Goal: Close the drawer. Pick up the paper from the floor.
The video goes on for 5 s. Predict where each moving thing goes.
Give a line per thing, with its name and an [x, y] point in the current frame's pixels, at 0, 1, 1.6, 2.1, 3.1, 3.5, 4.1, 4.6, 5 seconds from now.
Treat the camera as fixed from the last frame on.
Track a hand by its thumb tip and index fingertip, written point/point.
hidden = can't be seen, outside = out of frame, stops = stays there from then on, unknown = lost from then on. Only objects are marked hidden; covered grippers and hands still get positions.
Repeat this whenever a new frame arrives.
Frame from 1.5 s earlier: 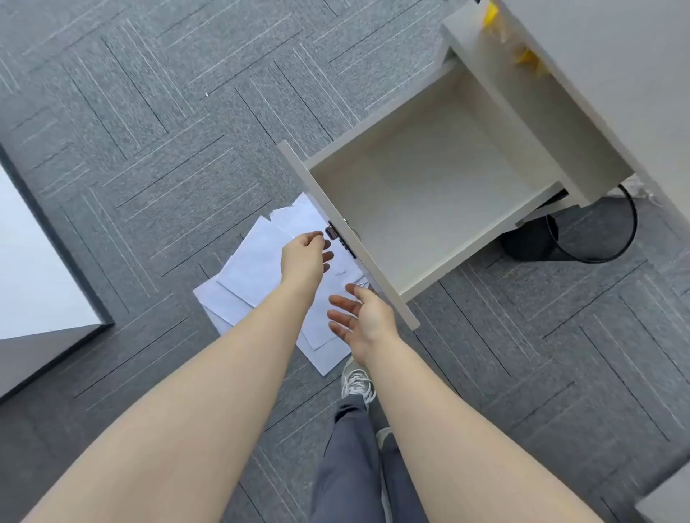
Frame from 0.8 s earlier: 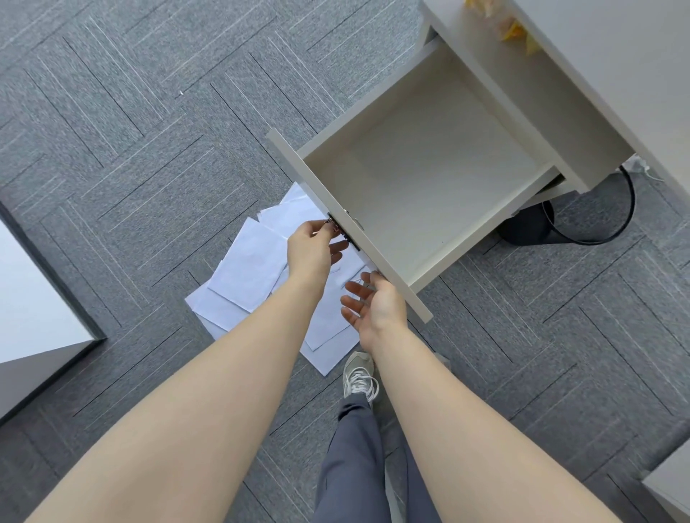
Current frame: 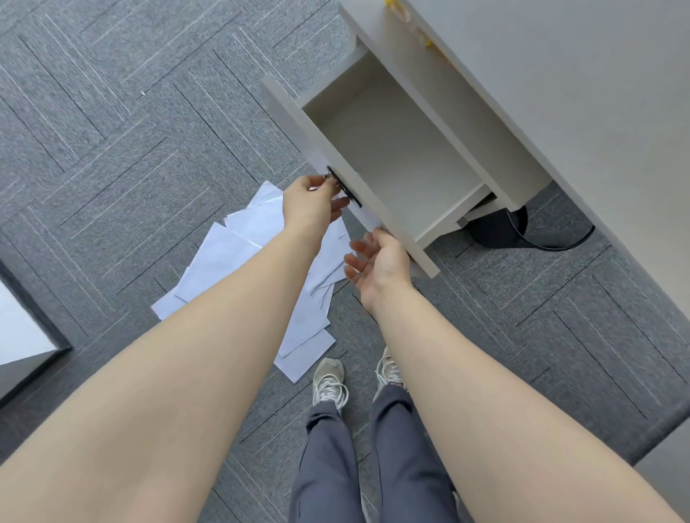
grey cabinet drawer: [379, 162] [406, 127] [412, 120] [414, 128] [414, 128] [414, 128] [414, 128] hidden hidden
small silver key: [328, 178] [394, 124] [400, 117] [399, 116] [402, 118] [400, 121] [400, 121] hidden hidden
left hand: [332, 180]/[331, 181] [398, 129]/[396, 130] [403, 123]/[401, 124] [397, 122]/[388, 125] [398, 122]/[394, 142] [310, 185]/[325, 203] [158, 339]/[182, 337] [174, 371]/[189, 369] [225, 346]/[234, 346]
right hand: [370, 233]/[362, 237] [435, 179]/[423, 185] [441, 171]/[434, 176] [442, 168]/[427, 173] [429, 160]/[419, 162] [353, 185]/[344, 187] [188, 326]/[181, 324] [198, 349]/[195, 344] [256, 314]/[253, 309]

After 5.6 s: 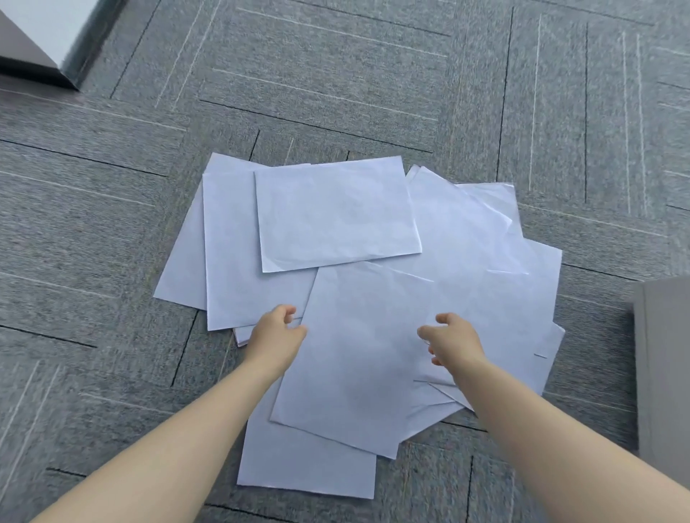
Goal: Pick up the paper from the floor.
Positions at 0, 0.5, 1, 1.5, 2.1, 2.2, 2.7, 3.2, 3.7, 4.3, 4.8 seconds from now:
white paper document: [358, 358] [367, 360] [383, 353] [377, 320] [395, 294] [403, 293] [363, 290] [315, 290] [300, 286] [290, 281] [286, 282]
white paper document: [458, 226] [458, 226] [458, 226] [458, 226] [458, 226] [458, 226] [458, 226] [430, 253] [432, 255] [457, 259] [430, 290]
left hand: [303, 323]/[295, 308] [309, 305]/[312, 306] [302, 266]/[316, 232] [321, 286]/[326, 286] [384, 312]/[375, 293] [364, 281]/[344, 255] [330, 283]/[333, 279] [286, 286]/[286, 282] [267, 285]/[269, 282] [261, 285]/[264, 276] [261, 286]/[264, 275]
right hand: [419, 331]/[434, 317] [417, 328]/[415, 327] [441, 319]/[438, 330] [438, 310]/[433, 310] [429, 306]/[427, 294] [434, 303]/[432, 294] [453, 273]/[444, 280] [435, 292]/[467, 293] [466, 302]/[459, 296] [526, 273]/[518, 275] [500, 278]/[493, 280]

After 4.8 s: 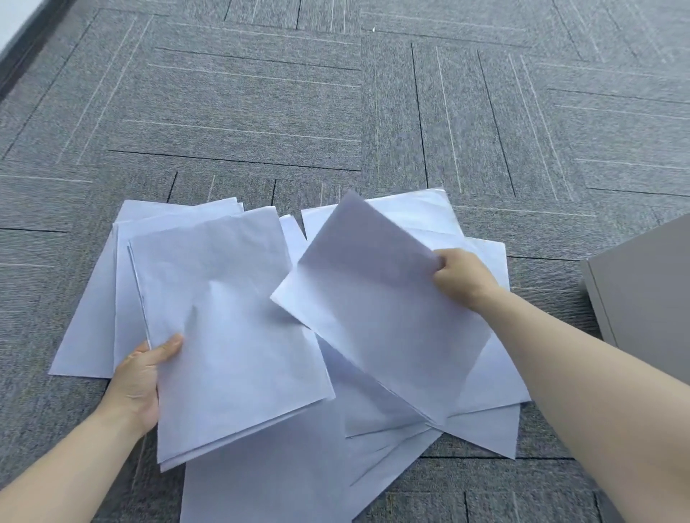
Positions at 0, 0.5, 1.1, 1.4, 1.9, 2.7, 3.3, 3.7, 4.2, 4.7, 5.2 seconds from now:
white paper document: [226, 329] [216, 339] [237, 340] [257, 333] [250, 330] [260, 358] [256, 359] [252, 350] [267, 349] [255, 346] [272, 341]
white paper document: [383, 307] [402, 350] [416, 299] [416, 290] [423, 282] [417, 197] [399, 322] [418, 295] [416, 253] [406, 312] [422, 231]
white paper document: [491, 367] [491, 367] [506, 266] [498, 252] [513, 255] [419, 328] [392, 404] [384, 366] [373, 320] [386, 384] [378, 328]
white paper document: hidden hidden hidden hidden hidden [318, 238] [318, 238] [350, 215] [326, 205] [370, 207] [327, 195]
left hand: [182, 336]/[188, 322] [166, 346]/[172, 335] [191, 341]/[197, 331] [209, 336]/[214, 329] [209, 334]/[212, 326] [210, 352]/[212, 346] [209, 354]/[213, 349] [199, 350]/[201, 346] [213, 350]/[220, 343] [201, 349]/[207, 343] [222, 346]/[228, 340]
right hand: [448, 279]/[442, 282] [406, 311]/[410, 280] [435, 252]/[427, 246] [416, 260]/[419, 227] [429, 247]/[438, 247] [467, 197]/[466, 195] [447, 302]/[440, 305] [466, 291]/[463, 296] [427, 286]/[431, 272] [455, 299]/[452, 305] [436, 263]/[433, 244]

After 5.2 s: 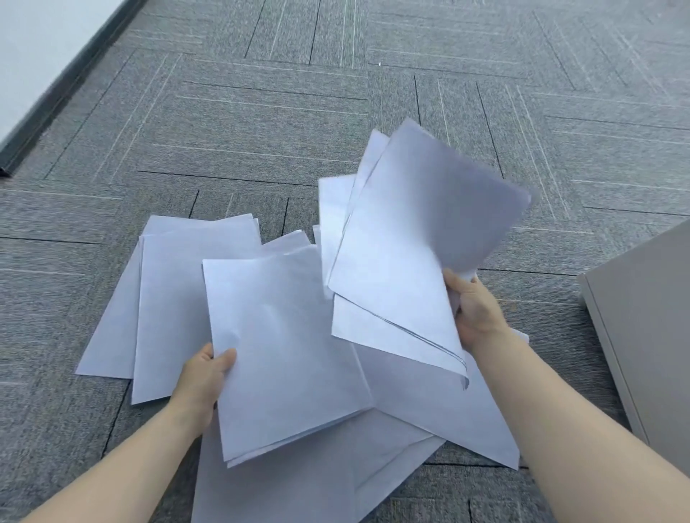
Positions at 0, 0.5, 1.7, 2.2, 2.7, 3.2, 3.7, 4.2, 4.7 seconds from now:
white paper document: [282, 347] [250, 356] hidden hidden hidden hidden hidden hidden hidden
white paper document: [420, 237] [348, 324] [242, 348] [242, 337] [249, 341] [254, 343] [249, 341] stops
white paper document: [383, 334] [349, 432] hidden hidden hidden hidden hidden hidden hidden
white paper document: [336, 210] [276, 258] [131, 274] [126, 268] [140, 259] [144, 257] [137, 259] [130, 263] [130, 262]
white paper document: [480, 283] [480, 283] [395, 256] [422, 327] [419, 350] [423, 360] [421, 362] [406, 359] [419, 371]
white paper document: [447, 404] [447, 404] [447, 404] [503, 372] [506, 425] [499, 444] [499, 442] [477, 432] [469, 469]
left hand: [236, 351]/[242, 345] [243, 346]/[255, 341] [196, 365]/[195, 350] [198, 354]/[196, 340] [205, 352]/[207, 339] [210, 354]/[211, 339] [206, 354]/[206, 336] [202, 356]/[204, 342] [202, 355]/[202, 341]
right hand: [437, 274]/[435, 256] [389, 322]/[384, 314] [412, 315]/[396, 299] [402, 376]/[389, 361] [424, 327]/[447, 301] [439, 333]/[467, 308] [447, 324]/[448, 324] [397, 329]/[390, 276] [423, 337]/[425, 329]

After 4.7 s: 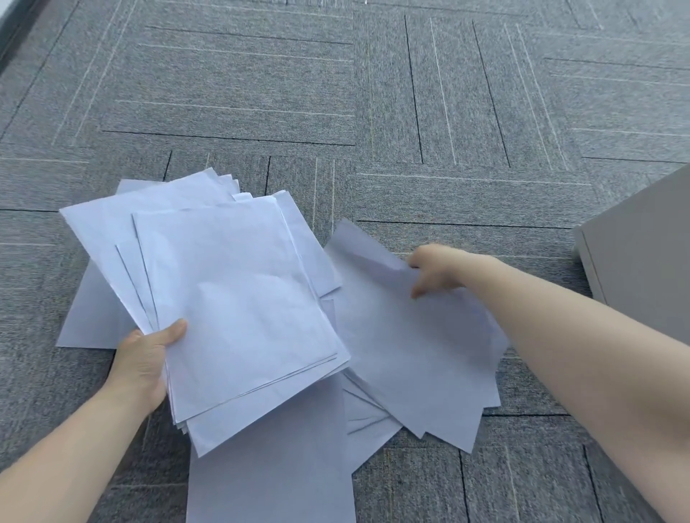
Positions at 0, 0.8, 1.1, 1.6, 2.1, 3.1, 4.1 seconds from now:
white paper document: [230, 305] [255, 321] [234, 370] hidden hidden hidden hidden
white paper document: [100, 229] [136, 227] [166, 233] [174, 240] [4, 264] outside [36, 267]
white paper document: [410, 329] [402, 179] [327, 255] [281, 311] [173, 298] [151, 320] [195, 313]
white paper document: [458, 418] [338, 254] [299, 364] [248, 414] [164, 427] [160, 440] [193, 429]
white paper document: [310, 250] [310, 250] [310, 250] [310, 250] [310, 250] [301, 231] [375, 105]
left hand: [186, 322]/[186, 308] [200, 329]/[204, 319] [206, 321]/[219, 323] [228, 340]/[231, 334] [117, 360]/[121, 349] [98, 384]/[102, 373] [145, 365]/[146, 357]
right hand: [414, 296]/[416, 287] [433, 214]/[438, 207] [370, 271]/[368, 267] [312, 319]/[318, 317] [308, 284]/[339, 266] [283, 272]/[285, 269] [419, 138]/[412, 145]

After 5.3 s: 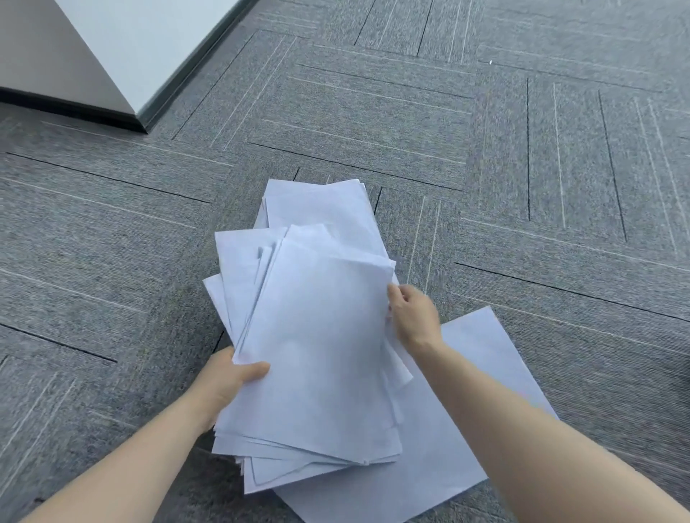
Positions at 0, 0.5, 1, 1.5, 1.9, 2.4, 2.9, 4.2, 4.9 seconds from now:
white paper document: [237, 257] [111, 262] [99, 274] [97, 276] [138, 268] [193, 268] [194, 262] [204, 243] [249, 245]
white paper document: [318, 350] [231, 326] [222, 330] [223, 330] [254, 325] [260, 376] hidden hidden hidden
white paper sheaf: [323, 213] [323, 213] [309, 244] [303, 237] [367, 172] [334, 265] [289, 350] [291, 340] [323, 357]
white paper document: [361, 491] [361, 491] [361, 491] [361, 491] [361, 491] [361, 491] [361, 491] [457, 407] [481, 402]
white paper document: [469, 399] [469, 399] [469, 399] [469, 399] [469, 399] [469, 399] [469, 399] [469, 399] [450, 471]
left hand: [268, 369]/[265, 357] [195, 362]/[193, 353] [184, 367]/[184, 358] [185, 367]/[185, 359] [212, 362]/[213, 353] [243, 354]/[248, 349] [252, 368]/[252, 352] [258, 356]/[261, 341] [287, 365]/[290, 348]
right hand: [389, 286]/[383, 304] [354, 283]/[399, 268] [345, 270]/[372, 263] [349, 260]/[347, 255] [402, 223]/[399, 221] [386, 295]/[385, 286] [348, 333]/[354, 340] [516, 370]/[513, 365] [489, 363]/[535, 361]

